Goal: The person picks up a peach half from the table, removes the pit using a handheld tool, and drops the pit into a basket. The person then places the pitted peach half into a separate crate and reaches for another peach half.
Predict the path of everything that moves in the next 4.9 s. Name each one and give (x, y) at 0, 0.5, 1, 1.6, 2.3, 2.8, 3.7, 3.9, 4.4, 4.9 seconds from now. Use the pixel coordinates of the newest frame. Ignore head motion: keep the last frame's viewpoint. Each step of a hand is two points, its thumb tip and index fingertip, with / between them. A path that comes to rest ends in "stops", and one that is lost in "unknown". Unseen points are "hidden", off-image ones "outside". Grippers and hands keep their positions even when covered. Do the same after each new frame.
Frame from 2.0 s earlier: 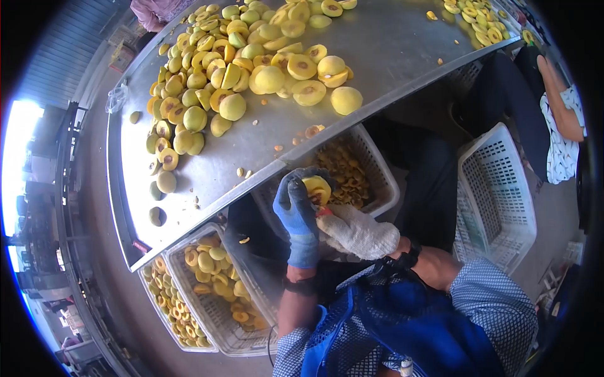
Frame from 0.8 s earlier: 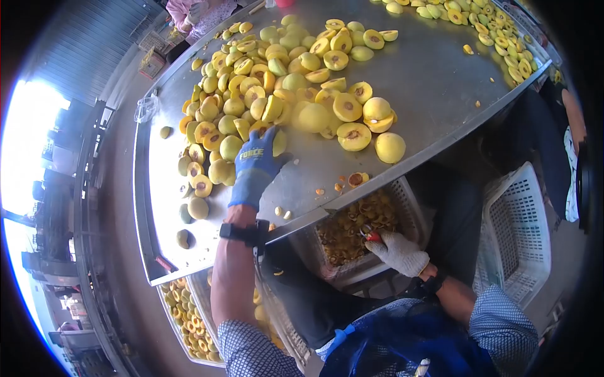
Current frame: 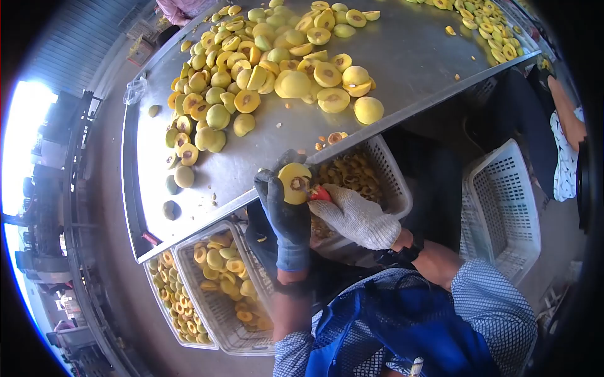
red-handled pitting tool: (317, 193) (326, 193) (328, 197) (325, 202) (324, 211) (336, 208) (300, 199) (296, 200) (306, 194) (315, 210)
yellow peach half: (294, 183) (307, 181) (309, 186) (311, 190) (322, 193) (269, 221) hidden hidden hidden hidden
yellow peach half: (205, 139) (205, 139) (205, 139) (205, 139) (205, 139) (205, 139) (242, 187) (274, 191) (290, 182) (293, 196)
left hand: (268, 180)/(274, 168) (294, 182)/(301, 158) (314, 182)/(310, 173) (309, 182)/(309, 174) (299, 186)/(320, 181) (250, 209)/(266, 206) (220, 184)/(235, 165) (245, 191)/(266, 170) (269, 178)/(278, 164) (279, 194)/(278, 180)
right hand: (315, 207)/(321, 200) (325, 219)/(318, 202) (323, 206)/(320, 222) (326, 206)/(326, 227) (326, 238)/(320, 225) (344, 209)/(341, 226) (300, 211)/(308, 204) (290, 213)/(303, 202) (302, 206)/(307, 203) (313, 225)/(314, 219)

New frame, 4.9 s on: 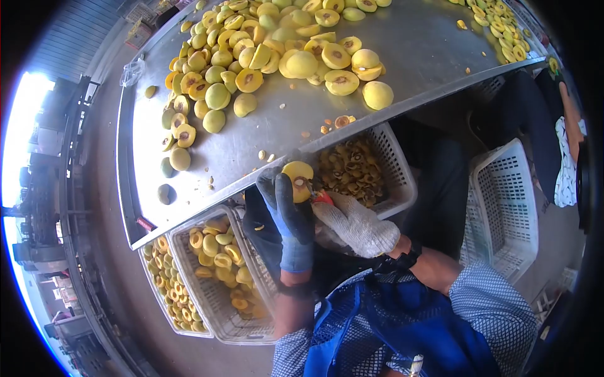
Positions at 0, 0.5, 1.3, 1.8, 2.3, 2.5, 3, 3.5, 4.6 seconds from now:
red-handled pitting tool: (321, 197) (324, 192) (322, 199) (321, 205) (325, 219) (337, 198) (328, 188) (278, 204) (305, 202)
yellow peach half: (297, 181) (304, 186) (307, 183) (320, 186) (313, 192) (266, 216) hidden hidden hidden
greenish peach half: (166, 194) (166, 194) (166, 194) (166, 194) (166, 194) (166, 194) (161, 189) (253, 194) (292, 197)
left hand: (283, 179)/(282, 164) (293, 189)/(297, 164) (303, 176)/(311, 169) (298, 181)/(322, 177) (280, 186)/(316, 179) (248, 204)/(269, 197) (165, 186)/(155, 184) (213, 198)/(237, 171) (264, 181)/(285, 177)
right hand: (319, 213)/(319, 206) (325, 198)/(320, 224) (317, 216)/(316, 213) (324, 209)/(327, 231) (334, 239)/(329, 227) (342, 202)/(342, 208) (328, 191)/(334, 206) (276, 220)/(285, 202) (298, 213)/(307, 206)

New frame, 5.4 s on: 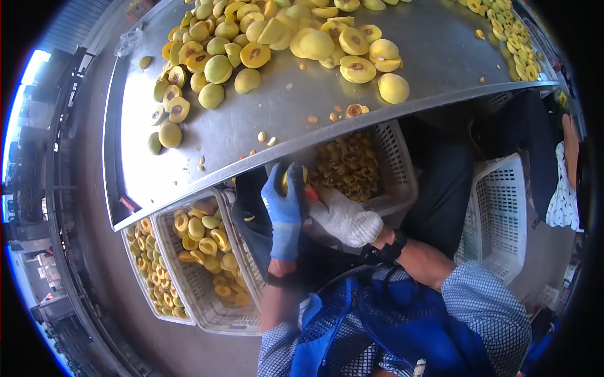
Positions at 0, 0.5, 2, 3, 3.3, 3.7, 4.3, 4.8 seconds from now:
red-handled pitting tool: (311, 193) (311, 198) (327, 184) (313, 183) (312, 184) (312, 186) (311, 191) (314, 200)
yellow peach half: (170, 135) (170, 135) (170, 128) (291, 173) (293, 171) (294, 172) (296, 173) (314, 188)
left hand: (295, 165)/(294, 164) (306, 177)/(311, 172) (175, 129)/(160, 122) (261, 174)/(281, 150) (273, 168)/(287, 153) (282, 176)/(287, 156) (289, 169)/(290, 160) (312, 179)/(322, 179)
right hand: (304, 204)/(306, 197) (316, 202)/(312, 215) (325, 189)/(328, 201) (306, 195)/(314, 189) (306, 195)/(309, 195) (304, 205)/(304, 197) (303, 202)/(305, 198) (313, 206)/(313, 223)

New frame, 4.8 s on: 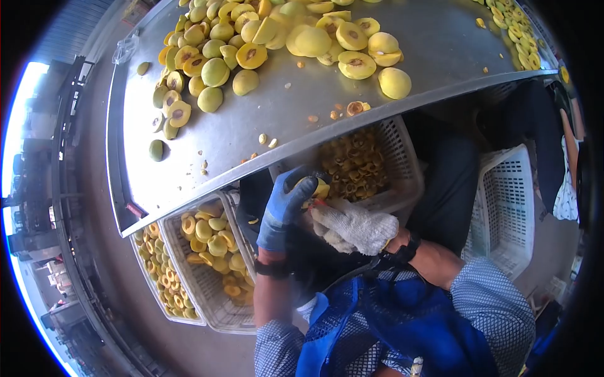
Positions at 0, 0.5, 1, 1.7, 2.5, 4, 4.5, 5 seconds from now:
red-handled pitting tool: (316, 202) (324, 195) (321, 200) (331, 223) (339, 177) (316, 198) (333, 208) (327, 185)
yellow-green peach half: (210, 99) (210, 99) (210, 99) (210, 99) (213, 96) (308, 179) (306, 187) hidden
left hand: (313, 181)/(324, 179) (310, 181)/(311, 169) (317, 184)/(319, 175) (289, 192)/(327, 179) (228, 101)/(204, 93) (299, 165)/(314, 161) (264, 177)/(294, 165) (154, 158)/(140, 152)
right hand: (316, 209)/(317, 225) (319, 203)/(319, 216) (324, 202)/(321, 217) (339, 215)/(342, 235) (340, 181)/(338, 196) (321, 203)/(321, 226) (340, 220)/(333, 215) (328, 188)/(329, 199)

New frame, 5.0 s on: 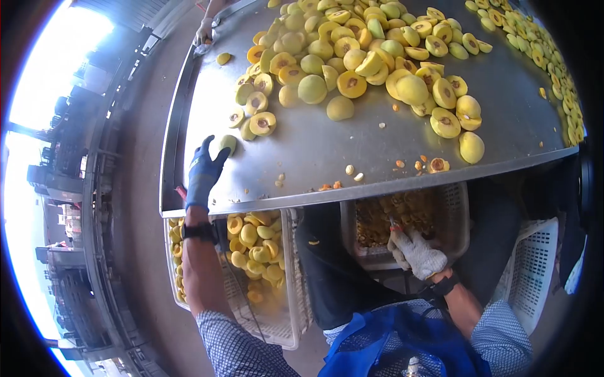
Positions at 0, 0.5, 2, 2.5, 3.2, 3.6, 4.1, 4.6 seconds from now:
red-handled pitting tool: (395, 227) (377, 234) (384, 245) (419, 229) (422, 221) (430, 216) (418, 215) (413, 234)
greenish peach half: (227, 145) (280, 203) (381, 229) (293, 246) hidden hidden hidden hidden
yellow peach half: (340, 107) (340, 107) (340, 107) (340, 107) (357, 136) (393, 160) (405, 195) (403, 211)
left hand: (227, 153)/(211, 142) (256, 192)/(275, 169) (393, 218)/(395, 223) (306, 243)/(295, 229) (351, 140)/(346, 121) (395, 161)/(382, 142) (396, 184)/(400, 171) (397, 188)/(401, 190)
right hand: (396, 230)/(393, 239) (375, 249)/(377, 241) (392, 248)/(380, 259) (422, 227)/(415, 248) (419, 228)/(412, 237) (427, 223)/(419, 230) (414, 229)/(416, 213) (410, 249)/(407, 238)

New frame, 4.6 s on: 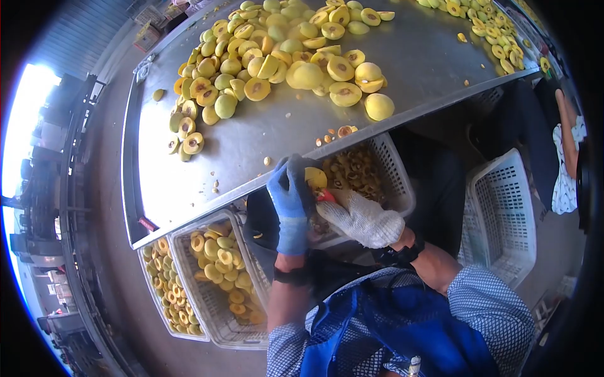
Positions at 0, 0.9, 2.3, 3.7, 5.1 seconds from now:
red-handled pitting tool: (324, 195) (340, 196) (383, 174) (343, 188) (356, 190)
yellow peach half: (314, 180) (257, 210) hidden hidden hidden
large yellow peach half: (379, 107) (379, 107) (368, 103) (325, 177) (213, 236)
left hand: (295, 159)/(306, 162) (226, 193)/(253, 192) (373, 111)/(384, 85) (318, 169)/(321, 159) (222, 227)/(214, 217)
right hand: (321, 209)/(323, 202) (344, 204)/(344, 218) (382, 182)/(389, 183) (338, 196)/(340, 195) (357, 196)/(359, 215)

